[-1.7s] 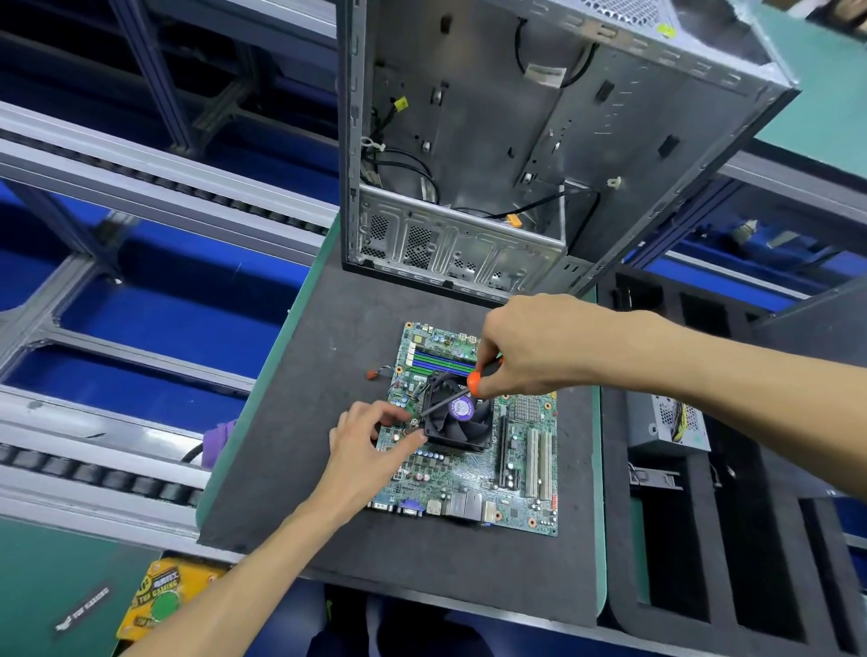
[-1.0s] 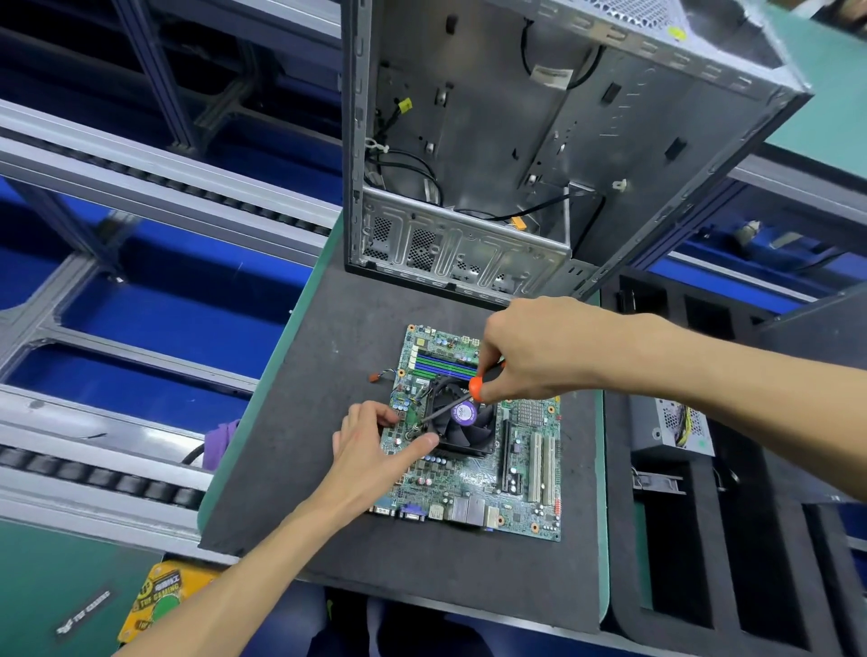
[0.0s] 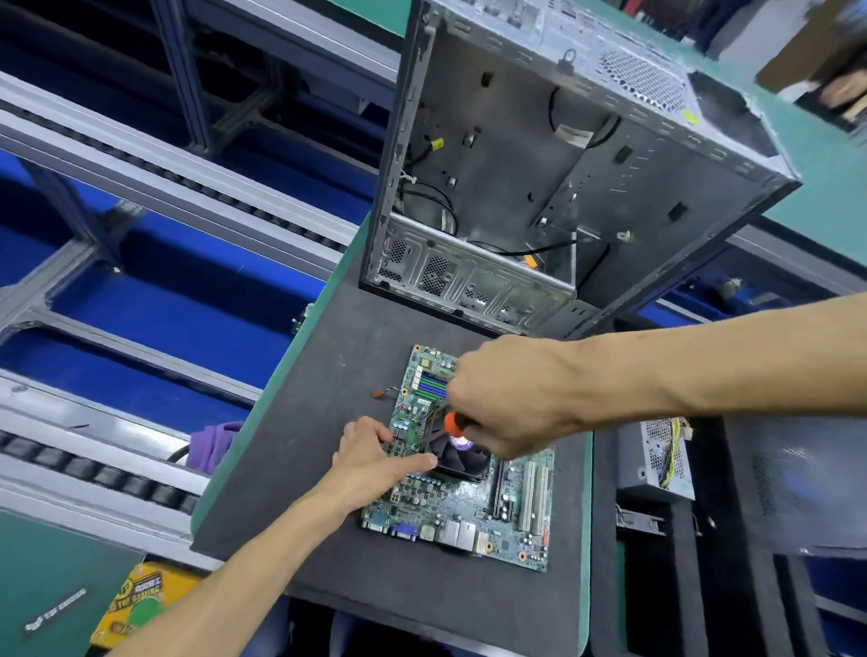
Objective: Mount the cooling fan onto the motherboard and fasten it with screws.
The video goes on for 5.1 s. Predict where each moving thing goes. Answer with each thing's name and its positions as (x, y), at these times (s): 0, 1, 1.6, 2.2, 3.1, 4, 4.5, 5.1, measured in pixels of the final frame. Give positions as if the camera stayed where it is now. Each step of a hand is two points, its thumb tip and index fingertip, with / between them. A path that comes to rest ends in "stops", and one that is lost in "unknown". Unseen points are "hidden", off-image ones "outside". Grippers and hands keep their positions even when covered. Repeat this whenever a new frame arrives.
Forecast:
orange and black screwdriver: (454, 424) (471, 438) (460, 417) (481, 447) (467, 432) (515, 430) (493, 383) (487, 384)
left hand: (435, 460)/(391, 441) (432, 460)/(387, 460) (434, 459)/(385, 460) (433, 457)/(381, 460) (431, 455)/(368, 435) (438, 454)/(389, 435) (426, 409)/(429, 396) (420, 409)/(431, 403)
right hand: (471, 421)/(498, 410) (475, 430)/(516, 447) (471, 429)/(483, 436) (470, 445)/(478, 459) (481, 432)/(509, 438) (489, 423)/(512, 455) (488, 380)/(516, 384) (483, 379)/(507, 382)

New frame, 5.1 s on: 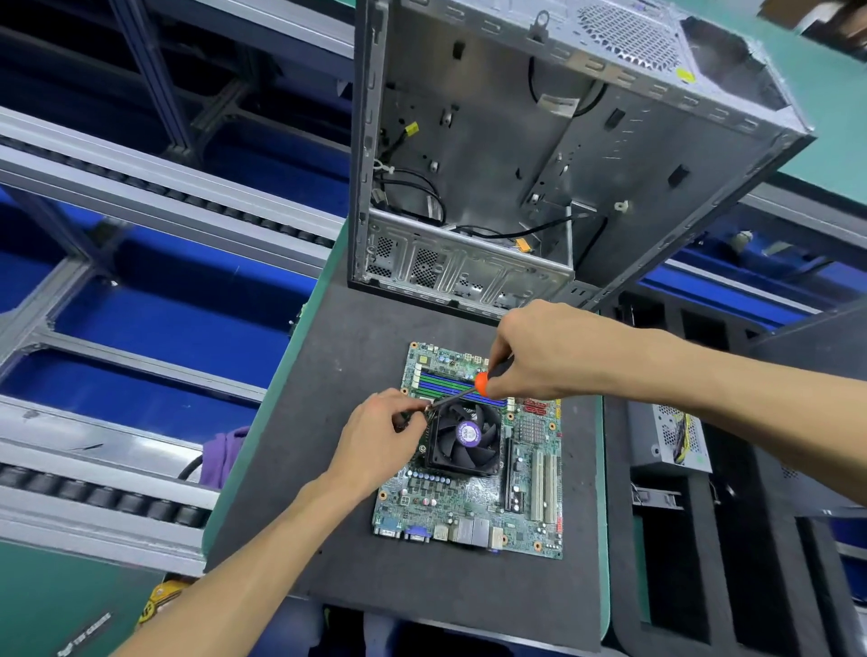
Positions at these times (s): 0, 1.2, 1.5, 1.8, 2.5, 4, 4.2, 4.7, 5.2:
orange and black screwdriver: (484, 383) (471, 379) (479, 373) (468, 365) (478, 373) (589, 458) (586, 459) stops
left hand: (420, 410)/(431, 402) (451, 433)/(412, 394) (449, 434)/(415, 393) (448, 434)/(412, 397) (449, 434)/(410, 397) (510, 476)/(504, 400) (509, 482)/(504, 403) (510, 473)/(506, 405) (511, 474)/(505, 402)
right hand: (479, 380)/(506, 379) (474, 371)/(509, 375) (485, 382)/(502, 377) (473, 360)/(492, 346) (480, 385)/(500, 382) (579, 450)/(603, 447) (575, 451)/(596, 447) (589, 455)/(568, 456) (572, 461)/(595, 469)

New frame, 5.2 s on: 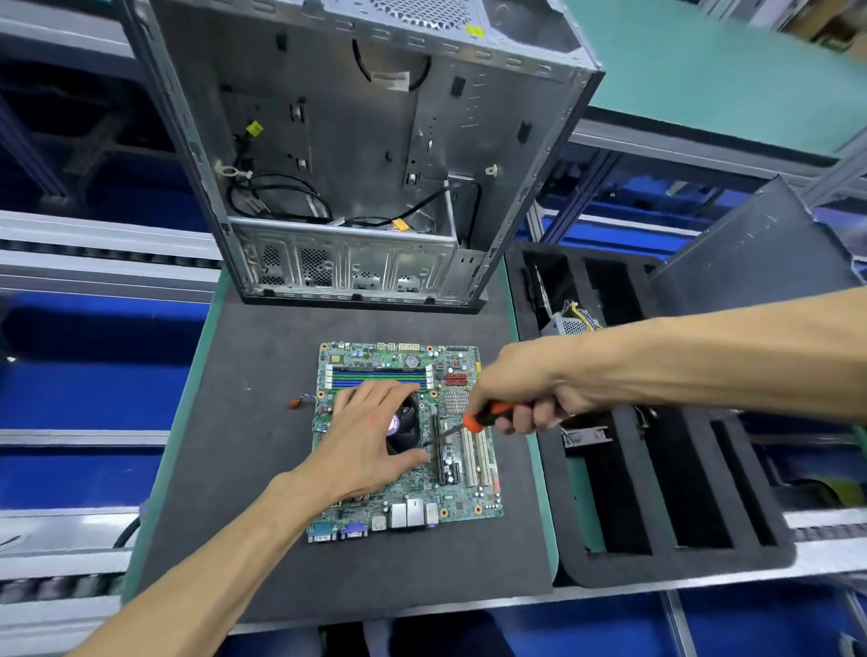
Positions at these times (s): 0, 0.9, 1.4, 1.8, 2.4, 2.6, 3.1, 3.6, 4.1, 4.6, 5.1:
orange and black screwdriver: (478, 420) (486, 429) (489, 435) (501, 439) (494, 441) (508, 444) (445, 389) (405, 357) (419, 384) (387, 406) (368, 412)
left hand: (431, 449)/(418, 382) (431, 449)/(418, 383) (430, 451)/(417, 388) (431, 450)/(417, 383) (429, 453)/(417, 389) (430, 451)/(417, 383) (335, 442)/(331, 434) (386, 465)/(369, 377) (372, 446)/(341, 383) (355, 444)/(321, 416) (354, 445)/(319, 415)
right hand: (472, 421)/(488, 422) (491, 428)/(520, 441) (472, 436)/(477, 463) (495, 452)/(515, 456) (474, 439)/(472, 476) (485, 441)/(491, 486) (445, 401)/(457, 387) (397, 366)/(410, 355) (425, 394)/(418, 383) (380, 411)/(396, 390) (369, 401)/(389, 391)

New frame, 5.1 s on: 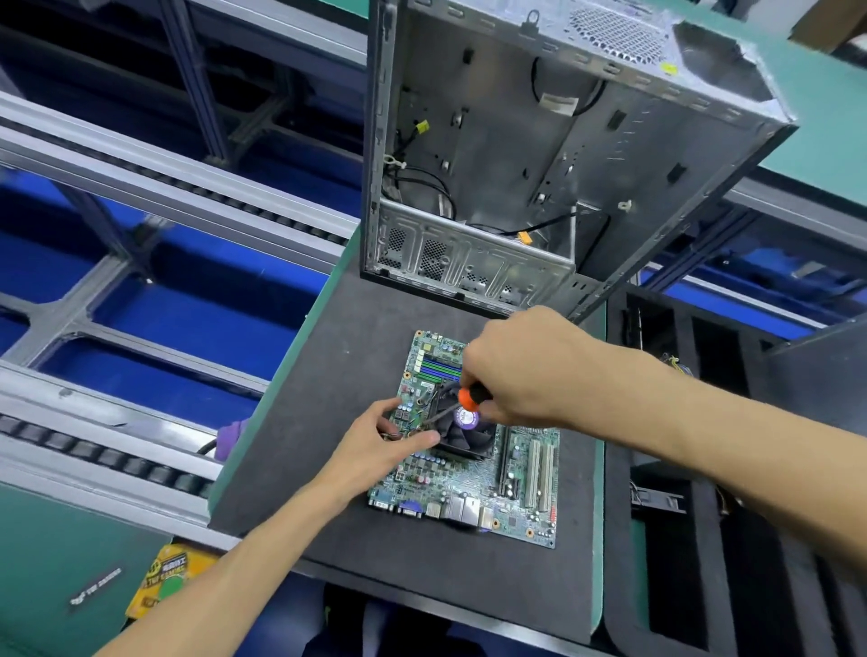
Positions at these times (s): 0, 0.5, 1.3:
orange and black screwdriver: (469, 397) (462, 391) (460, 422)
right hand: (472, 388)/(493, 384) (461, 389)/(484, 397) (462, 409)/(474, 429)

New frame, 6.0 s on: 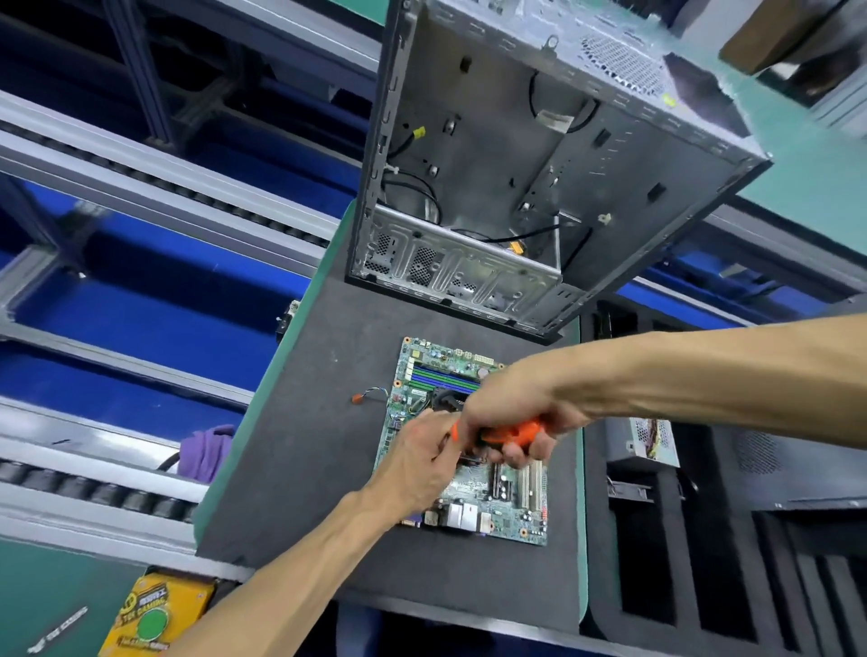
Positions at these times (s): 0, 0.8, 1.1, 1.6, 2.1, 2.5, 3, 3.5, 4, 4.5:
orange and black screwdriver: (485, 435) (523, 417) (594, 456) (591, 476) stops
fan cable with brown connector: (358, 398) (358, 398) (358, 398) (358, 398) (363, 395) (368, 392) (390, 387) (389, 397) stops
left hand: (462, 419)/(453, 451) (460, 363)/(478, 328) (542, 405)/(558, 402) (555, 426)/(567, 429) (453, 342)/(477, 345) (361, 399)/(369, 381) (391, 393)/(396, 385) (393, 402)/(397, 394) (391, 397)/(399, 394) (391, 396)/(391, 398)
right hand: (473, 436)/(483, 447) (518, 424)/(515, 433) (588, 458)/(589, 468) (583, 472)/(597, 477) (534, 377)/(533, 371) (440, 369)/(439, 368) (445, 363)/(439, 374) (448, 363)/(442, 381) (448, 364)/(443, 384) (446, 365)/(446, 389)

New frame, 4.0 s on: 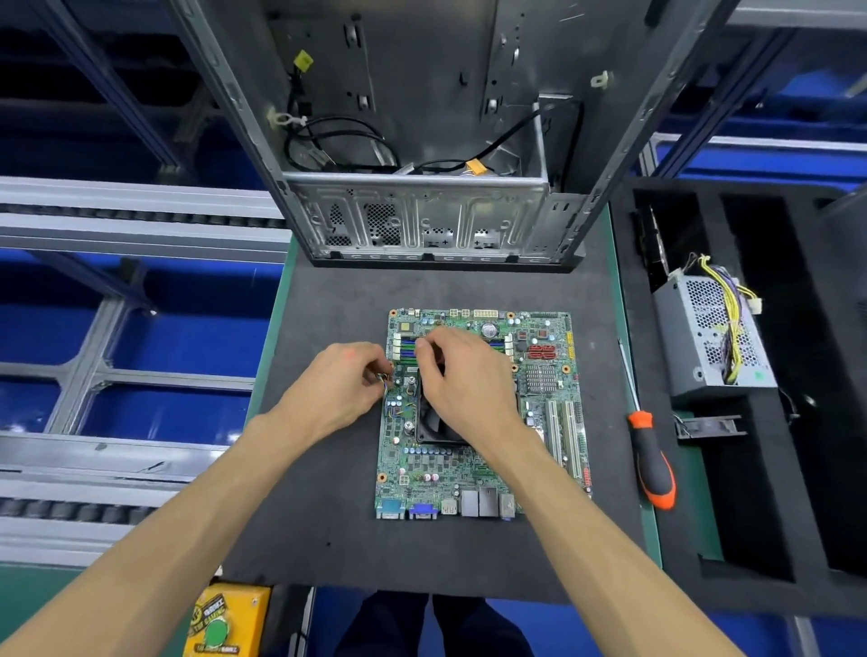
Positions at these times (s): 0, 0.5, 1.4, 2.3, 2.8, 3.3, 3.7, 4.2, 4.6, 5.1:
green motherboard with black cooling fan: (481, 412) (481, 412) (481, 412) (481, 412) (481, 412) (481, 412) (481, 412) (480, 416) (479, 416) (476, 430)
left hand: (382, 384)/(386, 379) (382, 382)/(381, 385) (375, 384)/(385, 376) (379, 383)/(386, 372) (382, 385)/(387, 373) (380, 382)/(387, 377) (378, 382)/(378, 385) (385, 360)/(380, 385) (440, 392)/(398, 400) (440, 408)/(385, 393)
right hand: (425, 337)/(429, 359) (423, 338)/(431, 364) (424, 337)/(432, 362) (425, 337)/(430, 362) (424, 337)/(431, 363) (425, 338)/(431, 363) (424, 338)/(430, 363) (535, 352)/(547, 364) (554, 373)/(588, 400) (570, 382)/(606, 419)

